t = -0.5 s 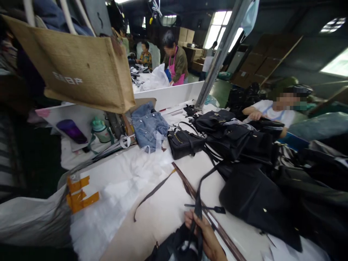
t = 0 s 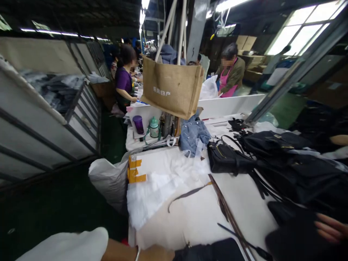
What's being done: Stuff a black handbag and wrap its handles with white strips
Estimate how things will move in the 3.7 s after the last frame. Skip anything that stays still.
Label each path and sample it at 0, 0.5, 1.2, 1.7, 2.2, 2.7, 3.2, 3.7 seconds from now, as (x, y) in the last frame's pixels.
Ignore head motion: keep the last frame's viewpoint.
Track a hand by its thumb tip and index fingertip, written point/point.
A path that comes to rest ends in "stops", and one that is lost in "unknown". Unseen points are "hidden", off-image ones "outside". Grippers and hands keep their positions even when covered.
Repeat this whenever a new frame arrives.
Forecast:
large white sack: (110, 183) (110, 183) (110, 183) (110, 186) (115, 175) (115, 178) (117, 176) (117, 177)

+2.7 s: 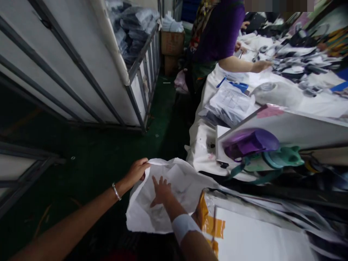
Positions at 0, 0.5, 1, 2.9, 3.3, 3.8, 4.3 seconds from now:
right hand: (155, 211)/(155, 177) (165, 180)/(163, 169) (164, 183)/(162, 171) unknown

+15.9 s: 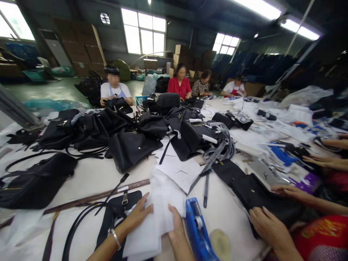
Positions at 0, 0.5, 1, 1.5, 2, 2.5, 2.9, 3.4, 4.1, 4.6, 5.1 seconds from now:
bunch of white foam sheets: (155, 217) (165, 192) (166, 186) (166, 185) (165, 186) (166, 184) (159, 181) (163, 183) (168, 186) stops
left hand: (152, 204)/(149, 194) (157, 203)/(156, 193) (164, 190)/(156, 191) (169, 188)/(160, 190) (167, 198)/(159, 193) (166, 197)/(173, 181) (174, 187)/(174, 180) unknown

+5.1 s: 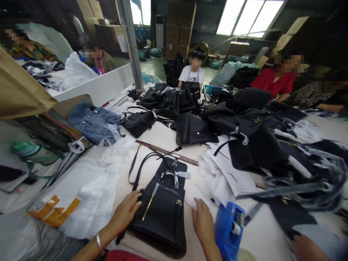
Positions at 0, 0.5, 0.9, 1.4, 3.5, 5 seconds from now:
black handbag: (162, 210) (160, 205) (160, 200) (168, 206) (165, 208) (165, 208)
white foam strip: hidden hidden hidden hidden (86, 214) (99, 207)
left hand: (140, 202)/(144, 196) (130, 194)/(130, 190) (129, 190)/(127, 193) (136, 190)/(137, 194) (88, 217)/(82, 223) (93, 215)/(111, 197)
right hand: (194, 210)/(193, 200) (167, 223)/(167, 215) (149, 230)/(147, 221) (155, 237)/(146, 232) (162, 234)/(164, 247) (104, 201)/(107, 208)

